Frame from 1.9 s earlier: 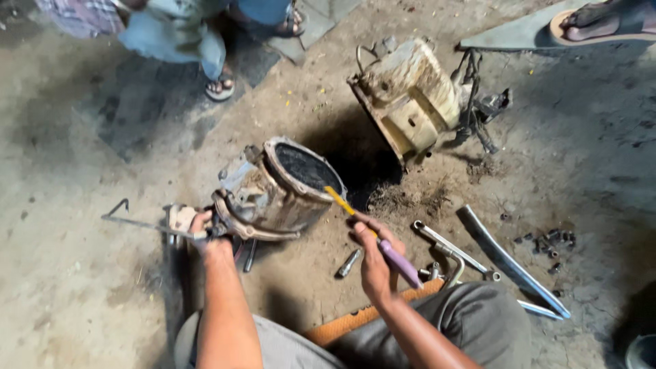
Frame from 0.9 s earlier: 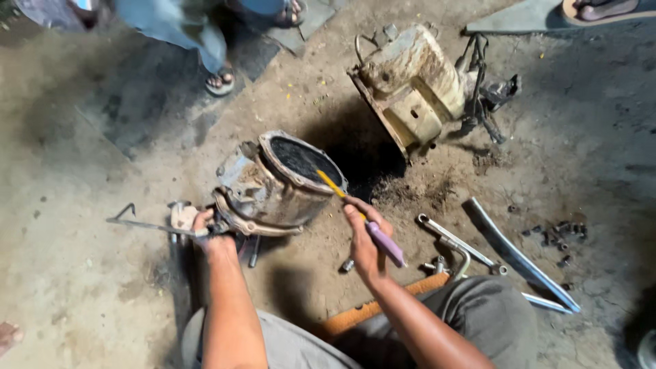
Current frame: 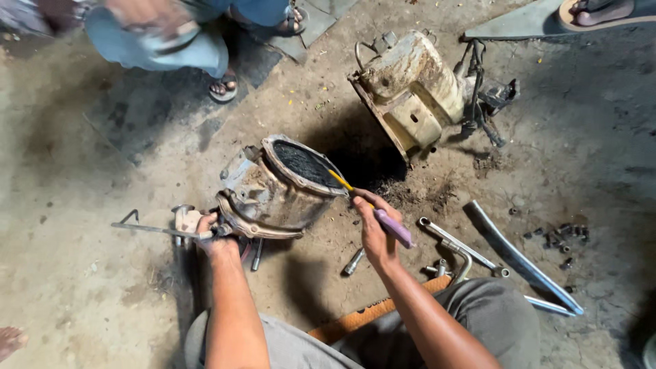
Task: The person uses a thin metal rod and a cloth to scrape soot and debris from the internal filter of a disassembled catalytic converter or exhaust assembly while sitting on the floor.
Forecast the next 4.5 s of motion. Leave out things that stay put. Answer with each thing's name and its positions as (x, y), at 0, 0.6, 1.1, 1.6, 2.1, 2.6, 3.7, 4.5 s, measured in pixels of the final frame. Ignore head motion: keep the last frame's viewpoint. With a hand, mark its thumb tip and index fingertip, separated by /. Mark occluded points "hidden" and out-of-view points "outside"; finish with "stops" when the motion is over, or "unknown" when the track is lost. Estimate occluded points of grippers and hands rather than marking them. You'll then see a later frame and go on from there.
catalytic converter with thin bent tube: (275, 192) (281, 194) (283, 191) (287, 196) (283, 194) (284, 195) (286, 190) (338, 189)
yellow screwdriver with purple handle: (367, 204) (366, 198) (377, 190) (367, 179) (413, 212) (429, 223) (399, 220) (450, 217)
left hand: (212, 215)/(204, 212) (216, 213)/(207, 209) (218, 211)/(210, 207) (219, 213)/(211, 205) (219, 211)/(215, 202) (219, 209)/(213, 201) (222, 209)/(216, 200) (288, 177)/(258, 163)
right hand: (362, 200)/(360, 191) (363, 195)/(362, 186) (373, 184)/(373, 177) (355, 171)/(351, 163) (430, 212)/(419, 206) (433, 217)/(427, 216) (398, 222)/(396, 215) (451, 215)/(446, 209)

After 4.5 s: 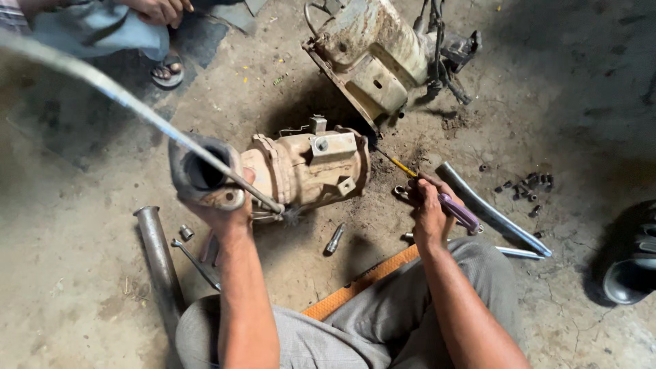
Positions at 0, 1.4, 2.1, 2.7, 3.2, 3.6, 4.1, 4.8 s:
catalytic converter with thin bent tube: (302, 171) (230, 197) (231, 206) (232, 203) (241, 198) (245, 186) (246, 190) (250, 181)
yellow screwdriver with purple handle: (425, 184) (367, 206) (343, 222) (346, 236) (427, 182) (409, 178) stops
left hand: (245, 166)/(208, 155) (154, 226)/(148, 218) (148, 235)/(145, 231) (153, 233)/(151, 231) (164, 226)/(159, 224) (167, 213)/(164, 214) (169, 216)/(161, 219) (181, 210)/(178, 216)
right hand: (427, 182)/(422, 176) (365, 204)/(361, 204) (335, 217)/(333, 209) (340, 231)/(333, 220) (430, 173)/(423, 176) (429, 146)/(367, 30) (446, 185)/(384, 116) (314, 195)/(319, 165)

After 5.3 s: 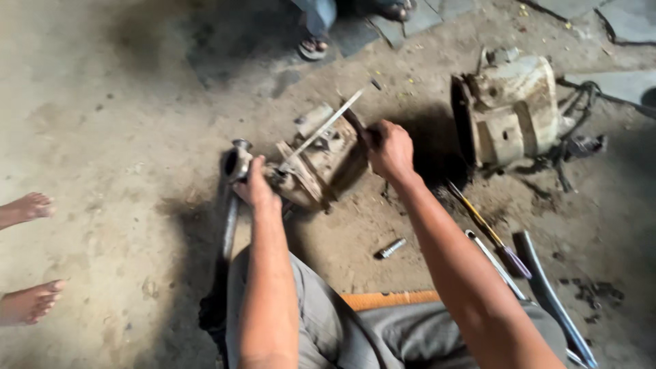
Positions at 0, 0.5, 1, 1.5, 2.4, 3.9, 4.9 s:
catalytic converter with thin bent tube: (318, 156) (328, 145) (333, 142) (337, 146) (347, 147) (340, 140) (337, 134)
long steel ring wrench: (496, 266) (496, 266) (496, 266) (496, 266) (496, 266) (496, 266) (350, 202)
left hand: (258, 158)/(242, 162) (304, 153)/(294, 143) (293, 95)/(283, 101) (256, 134)/(252, 134) (279, 110)/(267, 99) (259, 106)/(258, 97) (262, 113)/(255, 108)
right hand: (363, 137)/(371, 133) (374, 134)/(385, 130) (379, 133)/(391, 126) (383, 128)/(393, 123) (398, 153)/(406, 148) (516, 245)/(539, 250) (342, 179)/(339, 183)

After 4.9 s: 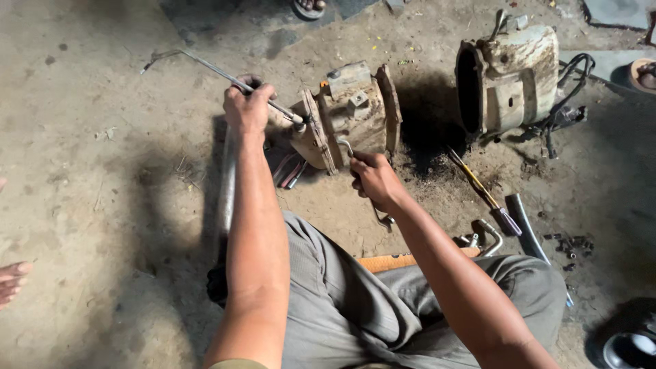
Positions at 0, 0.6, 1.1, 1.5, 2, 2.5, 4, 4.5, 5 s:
long steel ring wrench: (366, 184) (353, 177) (362, 166) (364, 155) (365, 152) (355, 154) (374, 155) (374, 158) (375, 162)
left hand: (269, 90)/(261, 84) (271, 86)/(263, 86) (272, 89)/(256, 86) (280, 93)/(261, 90) (278, 92)/(263, 92) (276, 100)/(262, 96) stops
right hand: (352, 163)/(346, 167) (335, 154)/(332, 166) (372, 184)/(373, 178) (385, 177)/(379, 162) (380, 171)/(377, 159) (352, 167)/(399, 167) (389, 169)/(388, 171) (385, 168)/(388, 172) (387, 172)/(391, 179)

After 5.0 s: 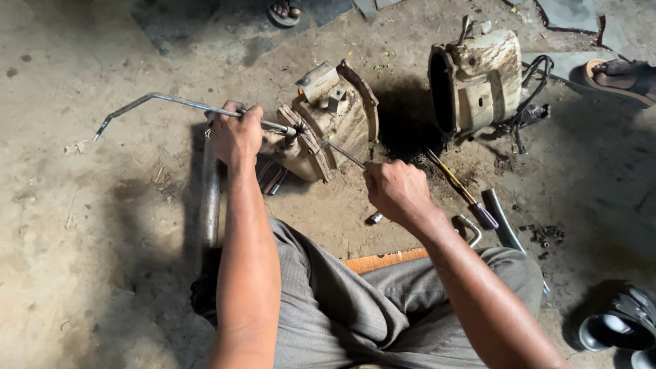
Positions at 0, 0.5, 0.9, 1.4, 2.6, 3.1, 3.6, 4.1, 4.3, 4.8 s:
catalytic converter with thin bent tube: (328, 120) (326, 121) (325, 121) (327, 120) (316, 126) (304, 135) (310, 147) (306, 153) (306, 160) (305, 158)
yellow screwdriver with purple handle: (461, 190) (461, 190) (461, 190) (461, 190) (461, 190) (446, 195) (476, 178) (507, 143) (506, 130) (493, 136)
long steel ring wrench: (360, 164) (359, 166) (357, 166) (360, 168) (353, 244) stops
left hand: (257, 109)/(243, 108) (254, 112)/(243, 113) (251, 109)/(238, 110) (254, 112)/(242, 113) (241, 115)/(228, 112) (220, 125)/(208, 118) (228, 157)/(221, 136) (230, 170)/(226, 143) (237, 179)/(230, 148) (235, 172)/(225, 144)
right hand: (372, 173)/(375, 179) (366, 174)/(369, 178) (364, 174)/(368, 176) (373, 177)/(379, 190) (386, 232)/(389, 229) (438, 214)/(443, 206) (438, 200)/(431, 188) (423, 177)/(415, 180) (412, 178)/(400, 172) (409, 178)/(398, 173)

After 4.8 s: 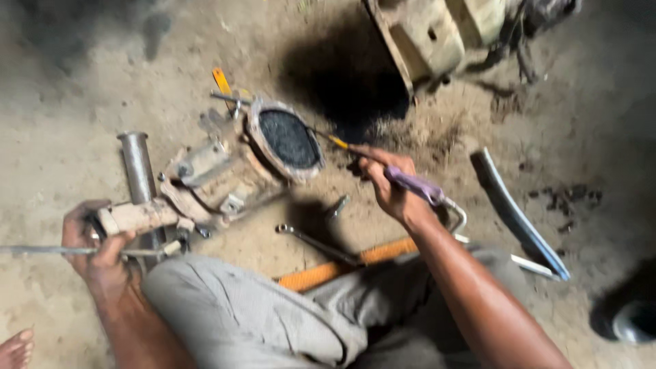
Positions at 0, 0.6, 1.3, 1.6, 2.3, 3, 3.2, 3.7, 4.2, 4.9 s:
catalytic converter with thin bent tube: (231, 169) (264, 160) (140, 120) (100, 120) (82, 130) (73, 133) (82, 135) (85, 136) (92, 131) (87, 126)
yellow screwdriver with purple handle: (375, 164) (464, 202) (441, 201) (405, 187) (236, 217) (230, 212) (222, 207) (218, 201) (226, 196) (242, 184)
left hand: (126, 237)/(98, 213) (137, 156)/(115, 125) outside outside outside outside outside outside outside outside
right hand: (370, 161)/(361, 151) (422, 160)/(408, 155) (414, 165)/(403, 161) (414, 162)/(402, 150) (285, 241)/(249, 202) (241, 219)/(227, 201) (227, 216)/(214, 198) (228, 212)/(214, 197) (229, 208)/(214, 192) (257, 194)/(233, 179)

